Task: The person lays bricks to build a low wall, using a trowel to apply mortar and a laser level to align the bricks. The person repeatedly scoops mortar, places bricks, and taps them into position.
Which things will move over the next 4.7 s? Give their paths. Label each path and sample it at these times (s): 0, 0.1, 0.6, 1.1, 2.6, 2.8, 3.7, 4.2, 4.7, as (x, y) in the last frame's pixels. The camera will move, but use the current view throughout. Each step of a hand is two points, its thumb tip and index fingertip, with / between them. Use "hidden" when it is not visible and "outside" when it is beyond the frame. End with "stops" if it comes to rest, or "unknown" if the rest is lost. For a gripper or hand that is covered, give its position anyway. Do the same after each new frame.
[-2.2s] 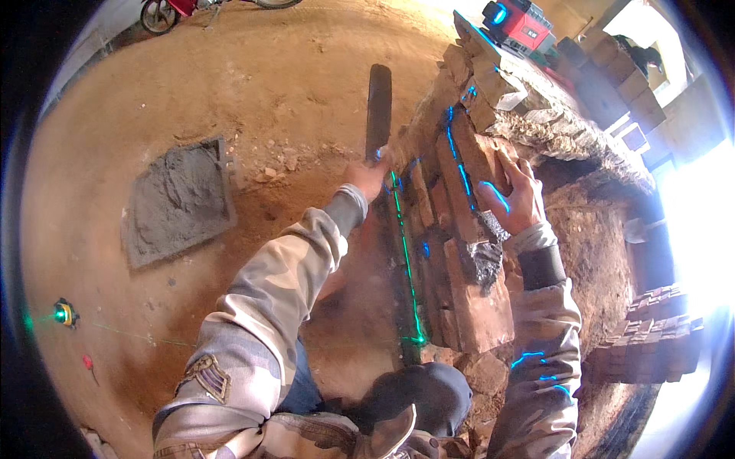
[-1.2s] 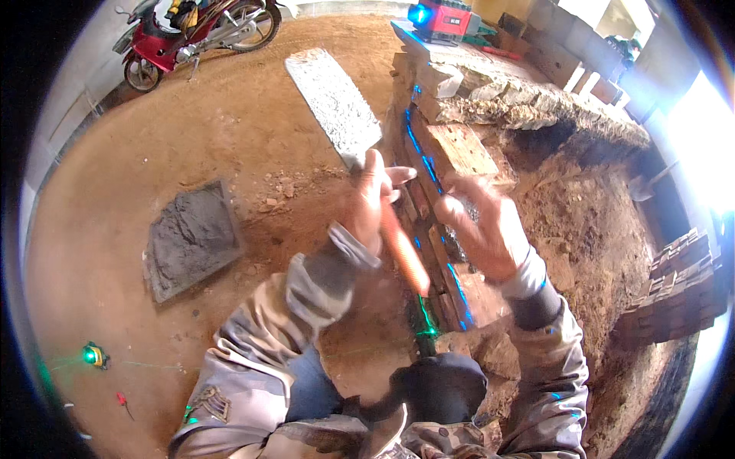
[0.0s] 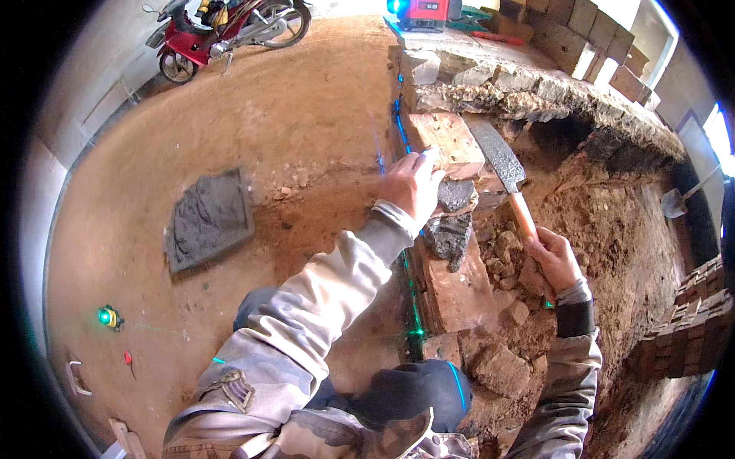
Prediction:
wooden-handled brick trowel: (511, 187) (506, 183) (514, 183) (523, 190) (492, 165) (477, 178) (410, 233) (376, 146) (396, 120)
left hand: (440, 172)/(434, 148) (437, 172)/(432, 149) (443, 171)/(436, 150) (440, 172)/(431, 153) (434, 173)/(411, 170) (434, 174)/(411, 171) (387, 232)/(378, 228) (344, 219)/(339, 217) (345, 220)/(338, 217)
right hand: (527, 240)/(523, 244) (518, 234)/(514, 241) (523, 236)/(519, 240) (537, 248)/(536, 249) (531, 245)/(536, 210) (523, 244)/(524, 213) (432, 301)/(444, 313) (391, 183)/(397, 194) (439, 163)/(414, 170)

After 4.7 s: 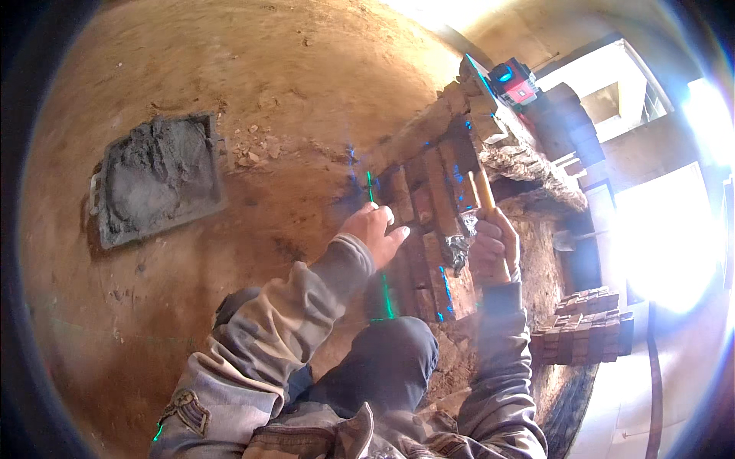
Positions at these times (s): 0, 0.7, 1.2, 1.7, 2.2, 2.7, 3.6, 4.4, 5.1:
wooden-handled brick trowel: (477, 170) (458, 156) (440, 184) (447, 238) (515, 274) (501, 289) (459, 259) (475, 248) (494, 234)
left hand: (405, 230)/(385, 222) (390, 223)/(370, 218) (395, 231)/(376, 222) (397, 240)/(376, 228) (399, 238)/(382, 227) (402, 237)/(386, 228) (390, 256)/(374, 244) (394, 266)/(382, 253) (396, 268)/(386, 255)
right hand: (495, 212)/(487, 215) (459, 190)/(457, 206) (434, 229)/(443, 234) (451, 290)/(459, 293) (486, 333)/(480, 332) (489, 324)/(484, 331) (467, 270)/(481, 264) (486, 261)/(496, 257) (504, 251)/(507, 246)

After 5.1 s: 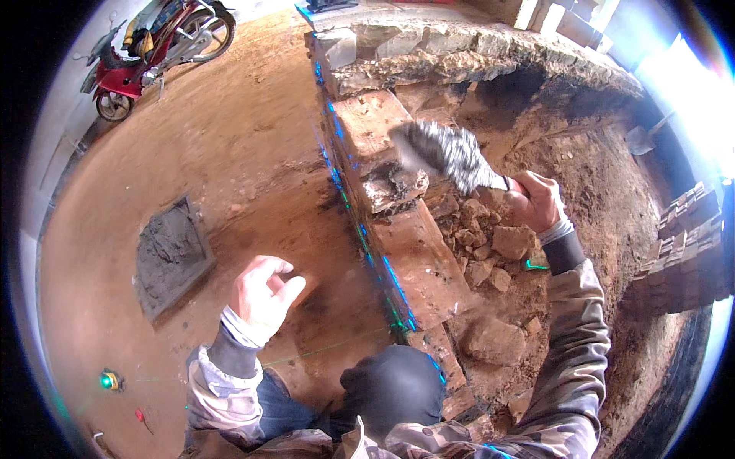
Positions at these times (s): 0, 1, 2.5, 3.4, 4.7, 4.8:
wooden-handled brick trowel: (480, 172) (500, 183) (507, 150) (492, 207) (467, 408) (471, 409)
small orange brick piece: (300, 289) (300, 289) (300, 289) (300, 289) (270, 312) (262, 316)
left hand: (297, 283)/(287, 270) (331, 281)/(319, 269) (308, 284)/(297, 270) (243, 231)/(234, 228) (273, 313)/(274, 300) (262, 315)/(262, 299)
right hand: (504, 192)/(513, 182) (521, 224)/(513, 218) (522, 179)/(523, 172) (482, 243)/(488, 239) (441, 431)/(441, 435) (449, 430)/(450, 434)

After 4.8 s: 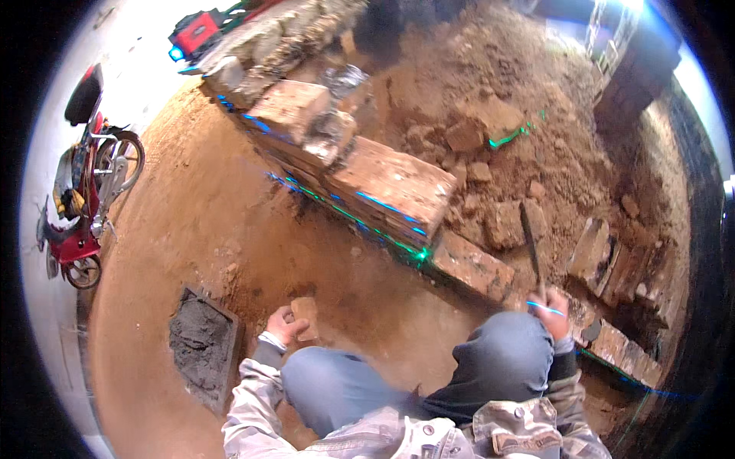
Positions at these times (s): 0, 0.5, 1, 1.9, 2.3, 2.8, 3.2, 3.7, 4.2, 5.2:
wooden-handled brick trowel: (536, 262) (609, 218) (595, 220) (591, 214) (589, 213) (590, 213) (589, 212) (589, 212) (587, 215) hidden
small orange brick piece: (304, 318) (369, 333) (411, 328) (417, 323) (415, 325) (415, 323) (416, 327) (419, 329) (414, 342) hidden
tan clay brick: (590, 250) (590, 250) (590, 250) (590, 250) (590, 250) (590, 250) (590, 250) (590, 250) (590, 250) (537, 197)
left hand: (307, 322)/(298, 312) (347, 347)/(337, 318) (406, 347)/(398, 321) (414, 337)/(407, 314) (411, 338)/(404, 316) (413, 337)/(404, 316) (413, 340)/(405, 320) (414, 343)/(407, 320) (411, 356)/(403, 335) (469, 341)/(458, 332)
right hand: (534, 294)/(539, 298) (598, 240)/(605, 242) (585, 244)/(595, 246) (583, 238)/(592, 239) (581, 238)/(592, 241) (582, 238)/(592, 237) (582, 238)/(593, 236) (581, 237)/(592, 233) (581, 240)/(590, 241) (551, 197)/(548, 201)

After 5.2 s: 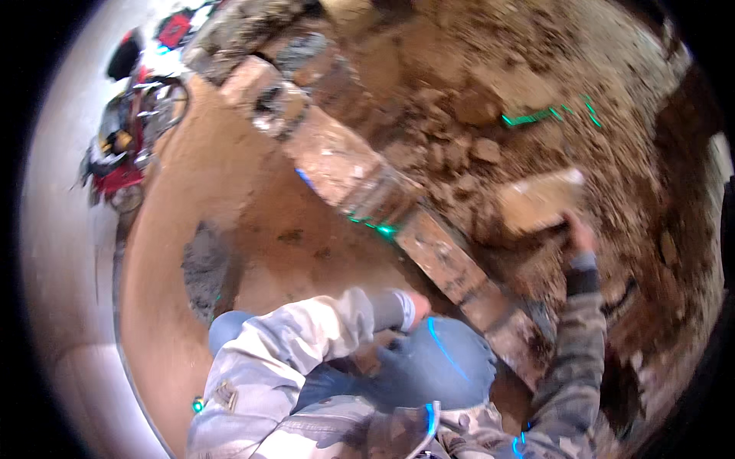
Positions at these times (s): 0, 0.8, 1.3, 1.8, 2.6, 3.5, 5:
wooden-handled brick trowel: hidden (702, 182) (682, 160) (630, 156) (585, 210) (558, 206) outside
tan clay brick: (540, 202) (523, 204) (522, 205) (510, 198) outside (299, 28) (298, 26)
left hand: (420, 326)/(416, 313) (486, 224)/(491, 175) (491, 233)/(486, 186) (501, 219)/(484, 189) (341, 2)/outside (305, 33)/(289, 19) (289, 38)/(273, 31)
right hand: (573, 211)/(569, 214) (663, 198)/(649, 193) (634, 188)/(632, 190) (616, 189)/(614, 203) (577, 245)/(574, 256) (552, 243)/(549, 252) (333, 3)/outside

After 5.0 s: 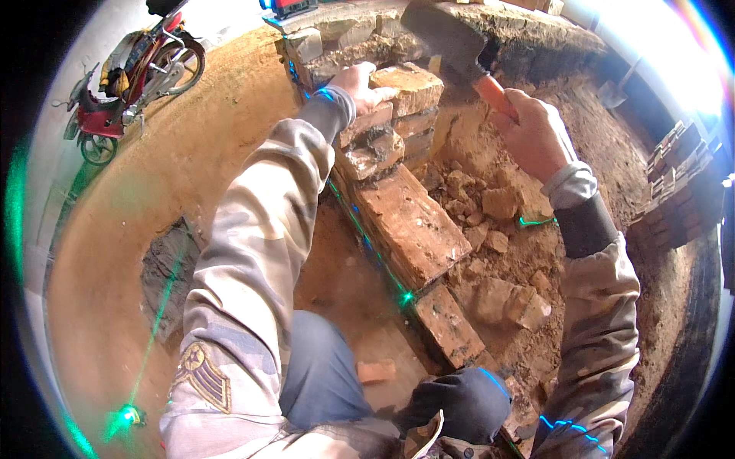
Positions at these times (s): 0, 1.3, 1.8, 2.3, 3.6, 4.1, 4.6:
wooden-handled brick trowel: (469, 67) (463, 84) (464, 109) (463, 177) (469, 71) (458, 80) (472, 90)
left hand: (391, 94)/(371, 72) (391, 93)/(373, 84) (395, 94)/(378, 83) (393, 95)/(379, 81) (370, 120)/(352, 96) (394, 105)/(379, 90) (396, 101)/(379, 87)
right hand: (493, 116)/(498, 115) (488, 125)/(495, 123) (491, 145)/(496, 145) (472, 189)/(459, 212) (495, 107)/(486, 143) (490, 108)/(499, 113) (495, 121)/(503, 125)

